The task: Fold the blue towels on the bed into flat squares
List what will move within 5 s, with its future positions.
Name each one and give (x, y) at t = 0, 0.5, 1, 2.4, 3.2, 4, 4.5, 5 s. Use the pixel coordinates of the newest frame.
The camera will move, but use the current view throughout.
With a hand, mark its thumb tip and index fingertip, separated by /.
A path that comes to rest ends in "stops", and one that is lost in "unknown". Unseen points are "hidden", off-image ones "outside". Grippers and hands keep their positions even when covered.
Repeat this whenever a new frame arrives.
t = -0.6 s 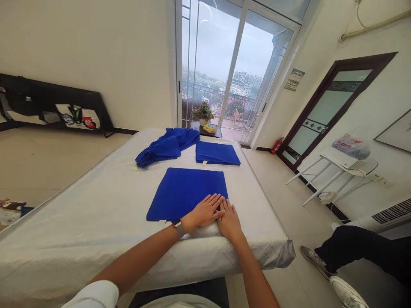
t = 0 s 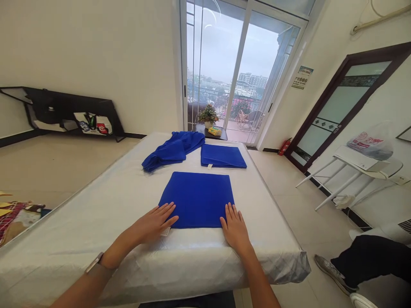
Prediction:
left hand: (174, 219)/(180, 205) (234, 170)/(232, 164) (215, 170)/(212, 164) (227, 201)/(225, 189) (225, 199)/(225, 189) (226, 185)/(229, 179) (204, 180)/(201, 174) (189, 178)/(184, 172)
right hand: (221, 217)/(226, 204) (221, 217)/(225, 205) (220, 217)/(224, 205) (227, 205)/(226, 199) (223, 183)/(225, 177) stops

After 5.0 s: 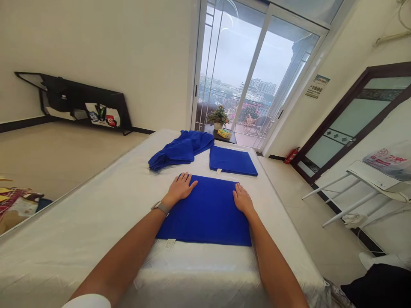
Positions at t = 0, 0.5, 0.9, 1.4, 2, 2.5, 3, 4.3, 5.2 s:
left hand: (197, 182)/(191, 174) (197, 182)/(191, 174) (195, 182)/(190, 174) (237, 201)/(237, 190) (206, 193)/(204, 183) (196, 190)/(192, 180) (196, 190)/(192, 179) (188, 200)/(185, 187) (188, 200)/(183, 187)
right hand: (234, 191)/(236, 184) (232, 194)/(236, 187) (231, 196)/(235, 189) (230, 198)/(233, 189) (232, 196)/(235, 189) (233, 195)/(235, 188) (232, 204)/(235, 195) (232, 205)/(234, 196) (232, 224)/(238, 212)

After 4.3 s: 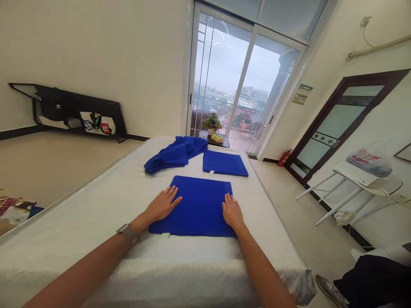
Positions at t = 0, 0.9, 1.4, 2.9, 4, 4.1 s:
left hand: (181, 200)/(179, 188) (182, 200)/(177, 188) (227, 217)/(227, 203) (178, 228)/(179, 209) (175, 228)/(176, 209) (176, 230)/(175, 209)
right hand: (224, 203)/(226, 195) (222, 219)/(228, 209) (224, 220)/(228, 209) (228, 230)/(229, 218) stops

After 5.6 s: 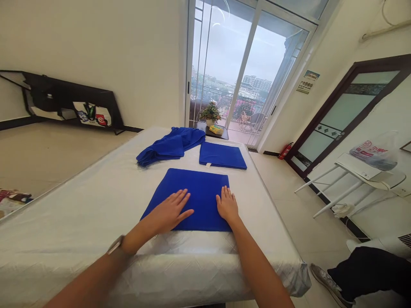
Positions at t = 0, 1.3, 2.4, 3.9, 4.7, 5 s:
left hand: (190, 213)/(191, 195) (178, 188)/(173, 178) (178, 187)/(173, 177) unknown
right hand: (218, 195)/(223, 188) (221, 192)/(224, 186) (219, 184)/(224, 179) (219, 184)/(224, 179) (218, 180)/(224, 175) (219, 180)/(223, 175)

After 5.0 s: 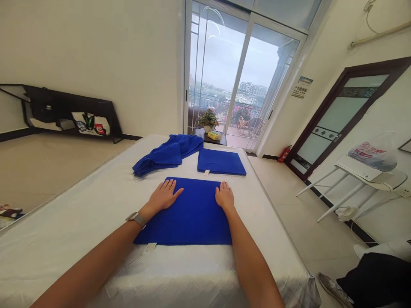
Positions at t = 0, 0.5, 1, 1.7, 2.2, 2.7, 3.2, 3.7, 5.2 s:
left hand: (182, 191)/(176, 181) (225, 192)/(225, 185) (185, 187)/(182, 179) (181, 185)/(174, 177) (180, 186)/(173, 177) (222, 200)/(221, 190) (207, 199)/(203, 188) (182, 196)/(178, 185) (186, 198)/(182, 188)
right hand: (218, 188)/(222, 182) (218, 191)/(221, 182) (218, 188)/(223, 182) (219, 188)/(223, 181) (217, 195)/(223, 188) (219, 197)/(222, 188) (218, 195)/(223, 188) (219, 195)/(223, 188) (217, 200)/(222, 192)

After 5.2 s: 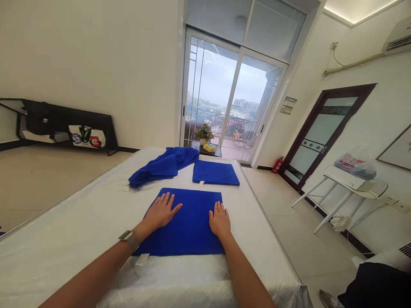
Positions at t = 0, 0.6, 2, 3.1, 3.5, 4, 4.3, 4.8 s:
left hand: (181, 209)/(177, 199) (206, 216)/(205, 205) (177, 218)/(177, 207) (161, 232)/(163, 215) (161, 231)/(162, 214) (159, 232)/(163, 217) stops
right hand: (211, 210)/(217, 202) (213, 211)/(216, 203) (210, 231)/(215, 219) (210, 231)/(215, 219) unknown

